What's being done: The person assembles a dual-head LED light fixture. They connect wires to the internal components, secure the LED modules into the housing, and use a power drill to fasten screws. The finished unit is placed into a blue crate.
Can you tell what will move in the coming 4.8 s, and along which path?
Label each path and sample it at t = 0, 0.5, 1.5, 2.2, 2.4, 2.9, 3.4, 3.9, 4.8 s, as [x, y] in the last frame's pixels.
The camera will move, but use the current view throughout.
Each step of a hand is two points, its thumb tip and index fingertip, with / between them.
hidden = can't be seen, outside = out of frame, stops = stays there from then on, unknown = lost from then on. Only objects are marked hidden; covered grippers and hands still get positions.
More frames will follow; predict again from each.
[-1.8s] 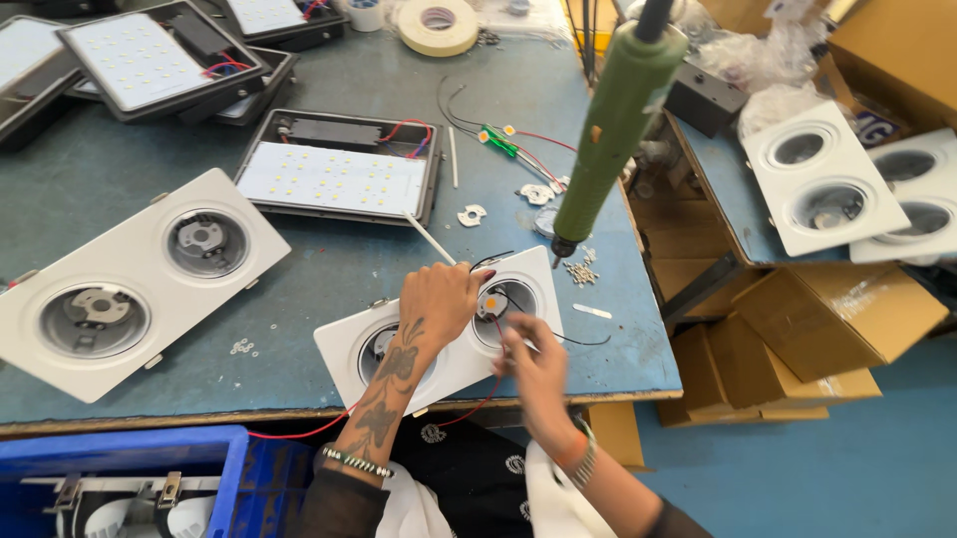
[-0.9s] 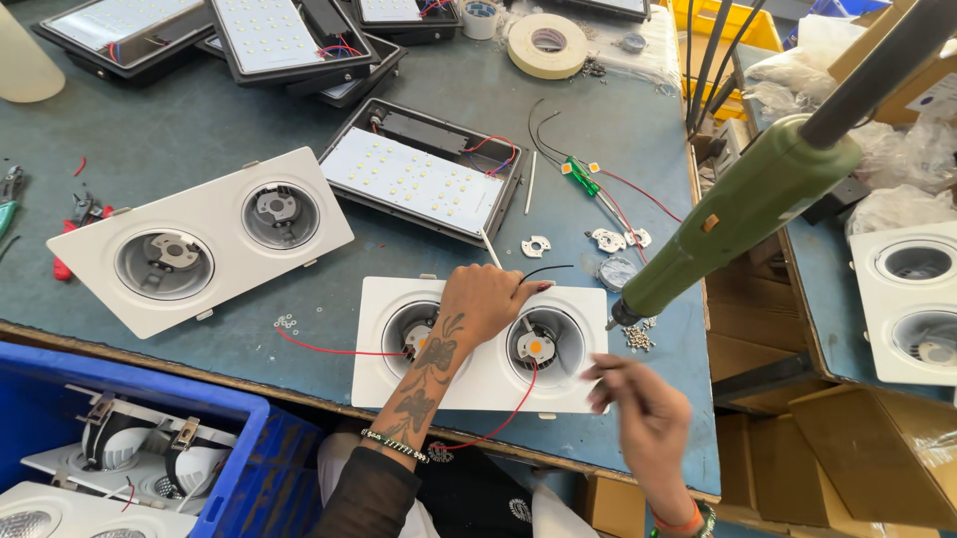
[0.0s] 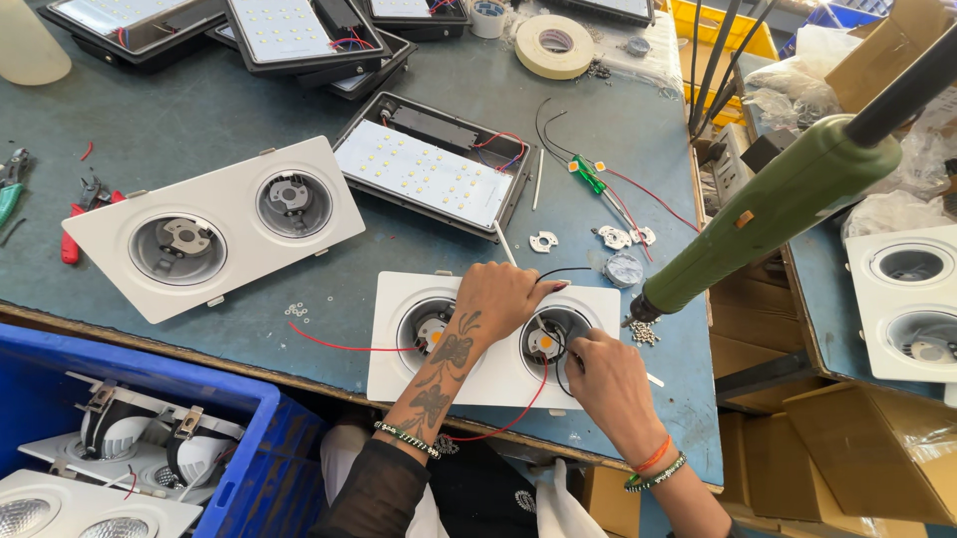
black LED lead wire: [559, 371] [553, 370] [553, 331] [551, 323] [552, 320] [561, 331] [572, 344] [561, 346] [546, 348]
left hand: [564, 284]/[520, 303] [566, 281]/[519, 302] [543, 278]/[508, 291] [543, 281]/[504, 299] [541, 282]/[504, 299] [550, 279]/[515, 290] [538, 278]/[503, 292] [538, 279]/[506, 291] [548, 279]/[508, 295]
right hand: [572, 354]/[574, 356] [569, 358]/[572, 357] [564, 347]/[564, 350] [550, 341]/[557, 346] [552, 342]/[559, 349] [554, 347]/[558, 345] [570, 358]/[569, 344] [532, 376]/[537, 370] [556, 357]/[551, 339]

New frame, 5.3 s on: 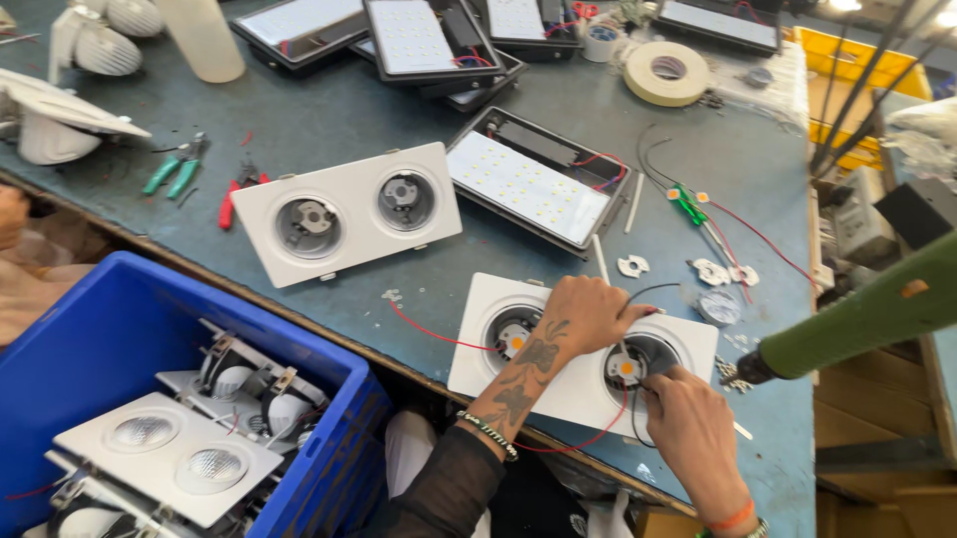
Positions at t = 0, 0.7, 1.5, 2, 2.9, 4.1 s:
black LED lead wire: [636, 411] [627, 364] [628, 363] [622, 361] [647, 399] [654, 379]
left hand: [652, 309]/[610, 318] [657, 312]/[606, 327] [617, 282]/[600, 288] [605, 307]/[593, 293] [604, 302]/[597, 293] [607, 307]/[600, 294]
right hand: [647, 390]/[647, 383] [636, 375]/[633, 372] [632, 366]/[646, 366] [628, 361]/[633, 358] [660, 393]/[683, 395] [647, 397]/[646, 387]

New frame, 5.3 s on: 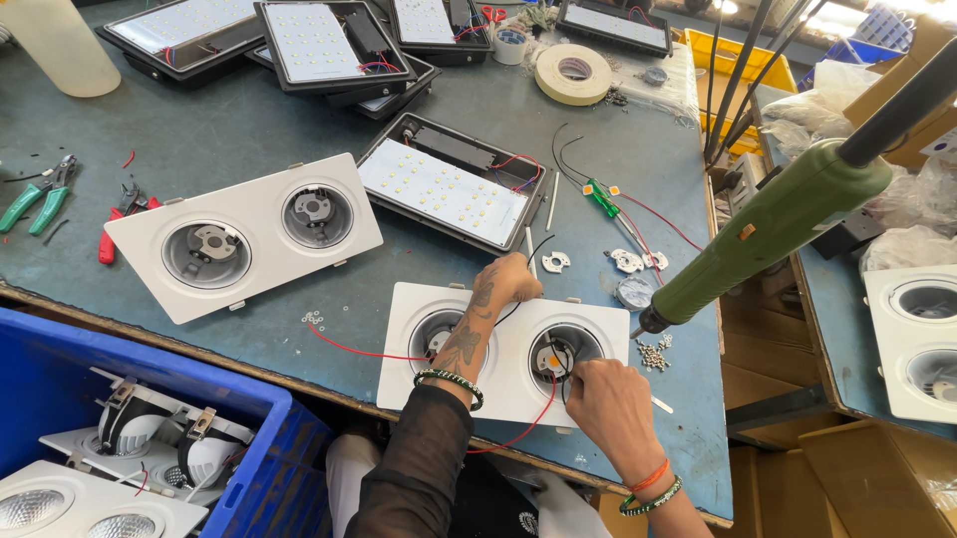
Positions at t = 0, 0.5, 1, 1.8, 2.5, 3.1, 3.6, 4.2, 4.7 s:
black LED lead wire: [565, 374] [564, 374] [556, 344] [564, 350] [558, 346] hidden hidden [567, 347] [559, 344]
left hand: [531, 295]/[526, 285] [532, 296]/[526, 284] [532, 296]/[526, 287] [531, 301]/[523, 292] [532, 296]/[528, 287] [517, 297]/[504, 294] [533, 305]/[523, 302] stops
right hand: [579, 378]/[580, 384] [579, 377]/[579, 382] [565, 357]/[566, 362] [571, 362]/[580, 372] [553, 345]/[563, 352] [547, 349]/[554, 359] [560, 342]/[564, 352] [573, 357]/[572, 351] [562, 352]/[565, 356]

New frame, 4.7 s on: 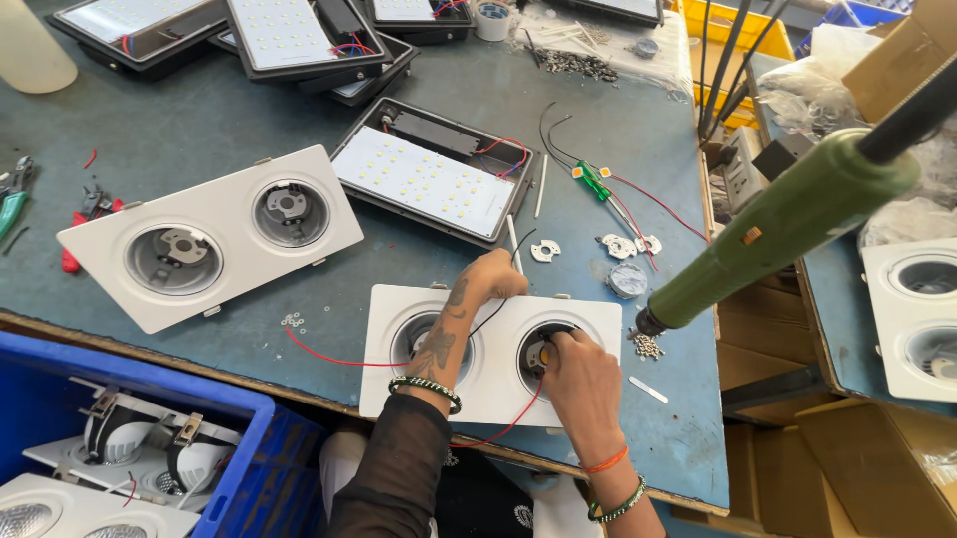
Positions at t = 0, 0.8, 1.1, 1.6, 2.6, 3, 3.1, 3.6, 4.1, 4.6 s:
red LED lead wire: [510, 427] [510, 427] [510, 427] [510, 427] [510, 427] [510, 427] [510, 427] [510, 427] [510, 427] [515, 401]
right hand: [549, 347]/[552, 350] [541, 352]/[552, 358] [539, 341]/[546, 348] [534, 356]/[537, 354] [540, 340]/[545, 340] [551, 276]/[545, 262] [536, 188]/[542, 185] [528, 182]/[532, 183] [561, 163]/[561, 164] [478, 472]/[460, 450]

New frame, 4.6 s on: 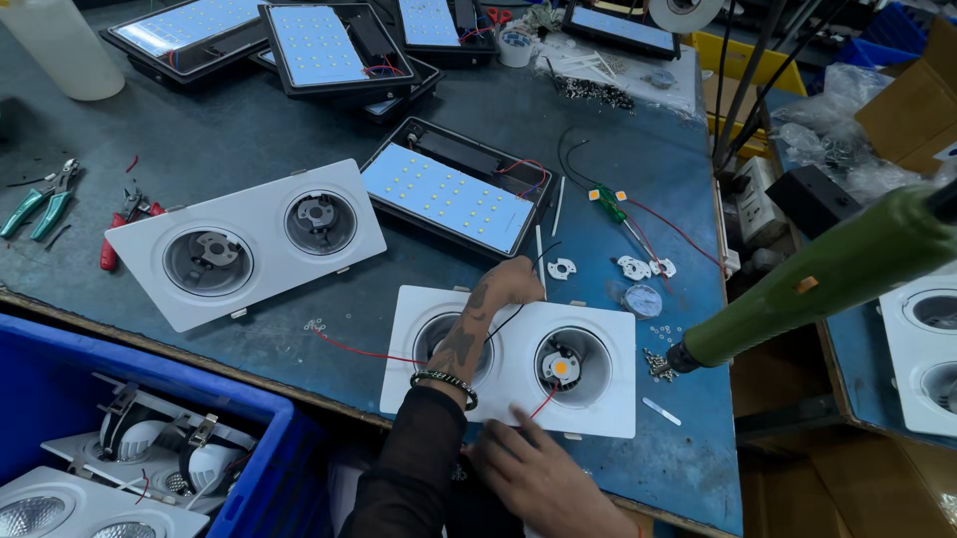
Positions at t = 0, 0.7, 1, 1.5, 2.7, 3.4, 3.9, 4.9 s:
red LED lead wire: [535, 412] [600, 415] [579, 444] [562, 424] [503, 412] [564, 420] [558, 407] [549, 393]
right hand: [499, 481]/[482, 458] [620, 395]/[626, 361] [559, 385]/[560, 351] [569, 363]/[566, 348] [516, 431]/[509, 408] [564, 368]/[562, 357] [564, 360]/[564, 363] [556, 345]/[554, 343]

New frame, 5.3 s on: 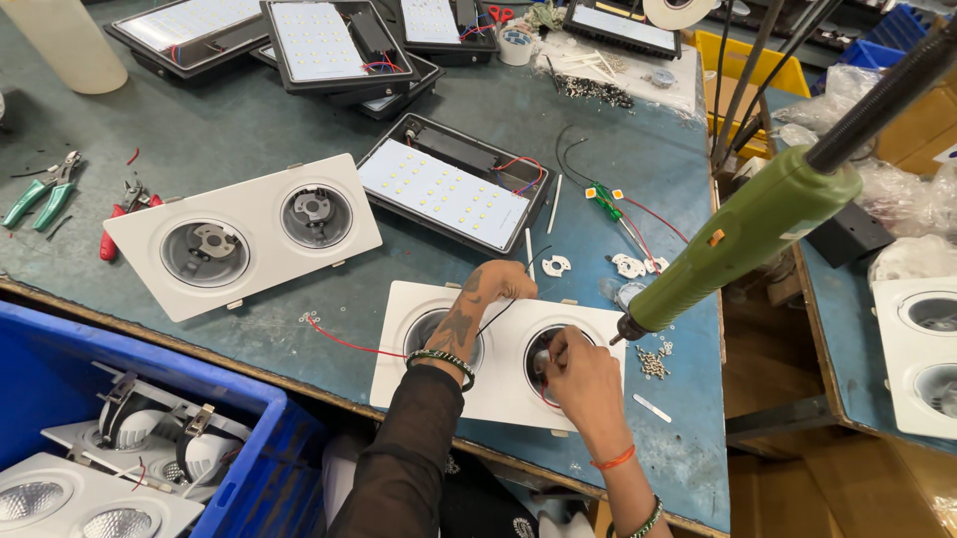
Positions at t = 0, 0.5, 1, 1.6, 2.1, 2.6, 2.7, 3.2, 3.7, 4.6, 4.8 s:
red LED lead wire: [544, 396] [536, 374] [542, 371] [543, 365] hidden hidden hidden hidden hidden hidden hidden
right hand: [550, 360]/[557, 351] [540, 367]/[558, 371] [540, 360]/[550, 367] [538, 363]/[551, 370] [543, 354]/[548, 359] stops

